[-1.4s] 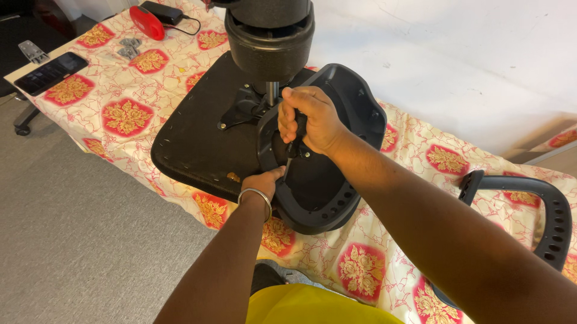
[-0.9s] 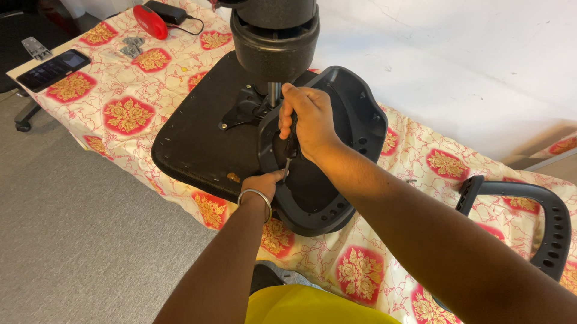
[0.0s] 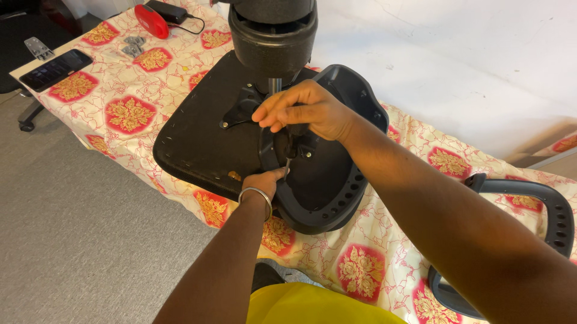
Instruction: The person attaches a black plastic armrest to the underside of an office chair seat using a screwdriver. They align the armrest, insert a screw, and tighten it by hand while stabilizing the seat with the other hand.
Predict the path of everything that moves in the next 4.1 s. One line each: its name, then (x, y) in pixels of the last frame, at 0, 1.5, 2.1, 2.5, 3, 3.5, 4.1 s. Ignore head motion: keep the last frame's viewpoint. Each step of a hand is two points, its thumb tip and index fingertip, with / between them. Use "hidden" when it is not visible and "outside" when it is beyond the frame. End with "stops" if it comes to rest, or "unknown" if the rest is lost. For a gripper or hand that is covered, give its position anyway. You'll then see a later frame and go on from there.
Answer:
right hand: (280, 112)/(269, 123) (293, 72)/(293, 105) (292, 74)/(293, 105) (292, 76)/(293, 105) (278, 85)/(279, 90) (300, 126)/(287, 93) (294, 138)/(285, 107)

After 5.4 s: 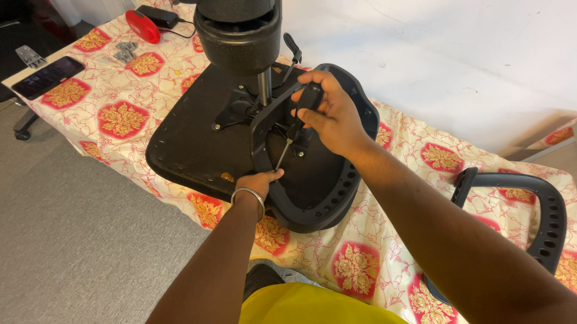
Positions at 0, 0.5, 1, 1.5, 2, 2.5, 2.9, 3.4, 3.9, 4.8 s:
black-handled screwdriver: (297, 124) (303, 129) (295, 123) (295, 125) (291, 132) (295, 129) (293, 135) (288, 136) (296, 133) (288, 135)
right hand: (302, 113)/(302, 80) (303, 119)/(303, 90) (300, 114)/(298, 78) (299, 115)/(296, 84) (287, 127)/(287, 100) (295, 118)/(295, 86) (291, 125)/(292, 96) (286, 129)/(286, 101) (294, 122)/(298, 92) (293, 138)/(281, 104)

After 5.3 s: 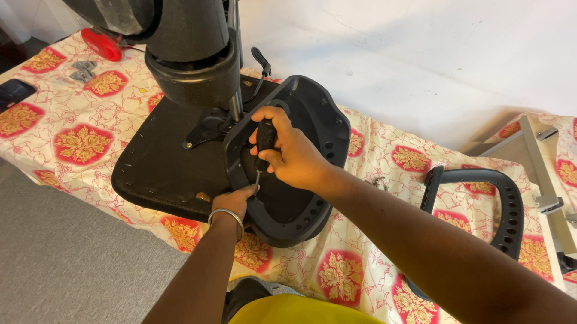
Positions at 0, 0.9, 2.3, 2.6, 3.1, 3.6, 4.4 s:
black-handled screwdriver: (262, 155) (266, 154) (270, 153) stops
left hand: (256, 185)/(250, 194) (257, 186)/(248, 196) (255, 186)/(248, 196) (254, 187)/(247, 197) (257, 185)/(248, 194) (256, 186)/(246, 198) (232, 173)/(239, 201)
right hand: (263, 155)/(256, 118) (261, 154)/(261, 120) (274, 148)/(270, 124) (272, 147)/(269, 122) (273, 149)/(281, 124) (273, 145)/(279, 122) (274, 142)/(278, 120)

